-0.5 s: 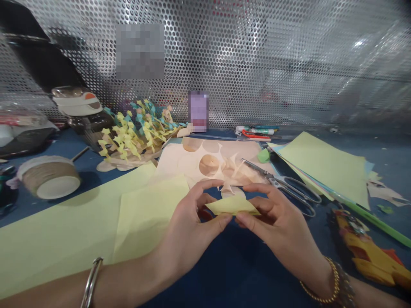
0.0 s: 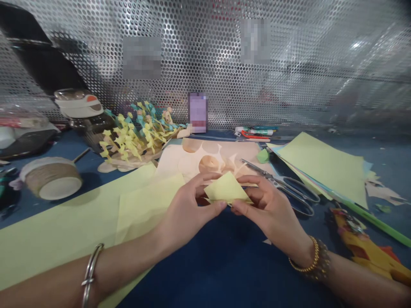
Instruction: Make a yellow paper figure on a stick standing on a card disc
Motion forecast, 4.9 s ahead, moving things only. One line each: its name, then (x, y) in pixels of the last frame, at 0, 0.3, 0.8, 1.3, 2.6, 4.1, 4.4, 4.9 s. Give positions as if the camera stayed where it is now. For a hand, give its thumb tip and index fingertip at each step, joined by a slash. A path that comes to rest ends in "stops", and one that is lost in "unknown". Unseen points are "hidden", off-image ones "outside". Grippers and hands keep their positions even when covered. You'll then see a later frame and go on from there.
small yellow paper piece: (228, 191) (226, 190) (227, 194) (228, 193) (230, 202) (230, 199) (230, 200) (229, 204)
left hand: (226, 202)/(221, 178) (224, 200)/(216, 178) (224, 202)/(218, 182) (225, 198)/(219, 180) (228, 208)/(227, 207) (231, 208)/(227, 214) (229, 207)/(228, 211) (228, 207)/(227, 208)
right hand: (233, 202)/(237, 183) (232, 200)/(235, 183) (232, 206)/(236, 185) (236, 200)/(238, 185) (232, 210)/(231, 209) (233, 204)/(237, 224) (232, 205)/(236, 223) (231, 212)/(230, 211)

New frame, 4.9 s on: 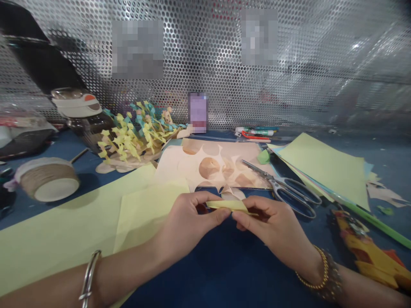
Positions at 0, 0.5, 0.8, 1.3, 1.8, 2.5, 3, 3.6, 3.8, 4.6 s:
left hand: (230, 209)/(229, 211) (230, 206)/(226, 216) (228, 204)/(224, 218) (229, 206)/(226, 218) (231, 211)/(231, 212) (230, 210)/(229, 216) (232, 209)/(235, 215) (228, 210)/(229, 212) (228, 210)/(227, 212) (221, 197)/(223, 219)
right hand: (233, 215)/(231, 214) (234, 209)/(236, 223) (234, 212)/(234, 221) (235, 213)/(237, 225) (235, 213)/(236, 225) (235, 215)/(230, 212) (235, 211)/(235, 220) (234, 213)/(234, 218) (234, 217)/(233, 216) (236, 213)/(236, 222)

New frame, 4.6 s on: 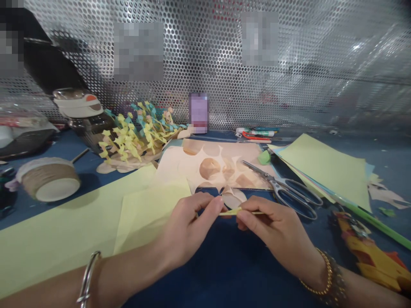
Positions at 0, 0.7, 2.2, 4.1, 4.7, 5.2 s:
small yellow paper piece: (231, 213) (235, 210) (233, 210) (225, 202) stops
yellow hot glue gun: (369, 252) (369, 252) (369, 252) hidden hidden (300, 209)
left hand: (222, 198)/(224, 220) (228, 211)/(230, 212) (231, 208)/(232, 215) (225, 200)/(223, 208) stops

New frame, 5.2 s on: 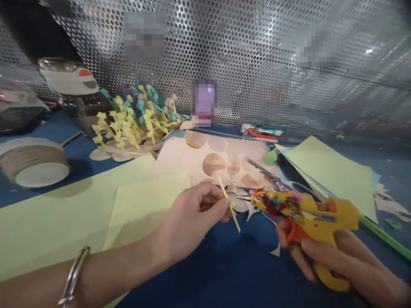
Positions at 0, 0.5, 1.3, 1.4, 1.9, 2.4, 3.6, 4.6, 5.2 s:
yellow hot glue gun: (311, 217) (310, 222) (309, 222) (310, 222) (310, 223) (310, 224) (308, 219) (311, 201) (310, 201)
right hand: (296, 236)/(289, 254) (289, 244)/(293, 264) (286, 240)/(297, 271) (286, 241)/(294, 267) (284, 243)/(296, 271) (287, 244)/(293, 270) (286, 240)/(297, 266) (331, 261)/(289, 219) (304, 222)/(279, 215)

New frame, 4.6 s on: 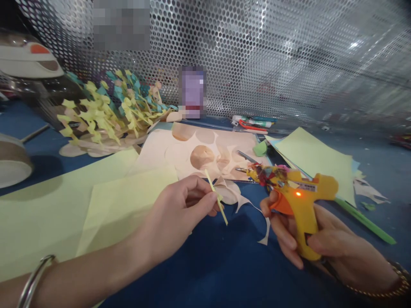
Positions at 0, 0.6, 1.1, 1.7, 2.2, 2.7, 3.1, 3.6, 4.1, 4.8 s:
yellow hot glue gun: (298, 190) (296, 190) (284, 196) (283, 197) (295, 208) (297, 209) (298, 211) (292, 212) stops
right hand: (316, 250)/(276, 210) (291, 211)/(267, 205) (274, 222)/(274, 239) (271, 221)/(265, 228) (285, 234)/(271, 238) unknown

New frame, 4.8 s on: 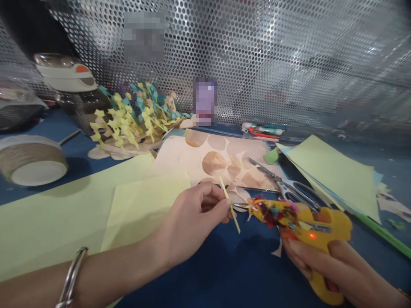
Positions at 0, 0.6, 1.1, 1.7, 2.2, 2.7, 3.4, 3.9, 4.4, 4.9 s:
yellow hot glue gun: (306, 224) (307, 224) (313, 221) (317, 201) (305, 191) (344, 221) (309, 225) stops
left hand: (231, 201)/(227, 209) (231, 200)/(228, 209) (231, 201)/(227, 209) (240, 202)/(231, 211) (239, 200)/(231, 210) (236, 201)/(229, 209) (231, 201)/(227, 210) stops
right hand: (283, 240)/(308, 273) (284, 241)/(306, 272) (289, 236)/(296, 263) (306, 224)/(290, 197) (297, 213)/(291, 203) (318, 239)/(304, 245) (284, 240)/(301, 269) (283, 243)/(305, 269) (284, 243)/(298, 266) (282, 243)/(287, 263)

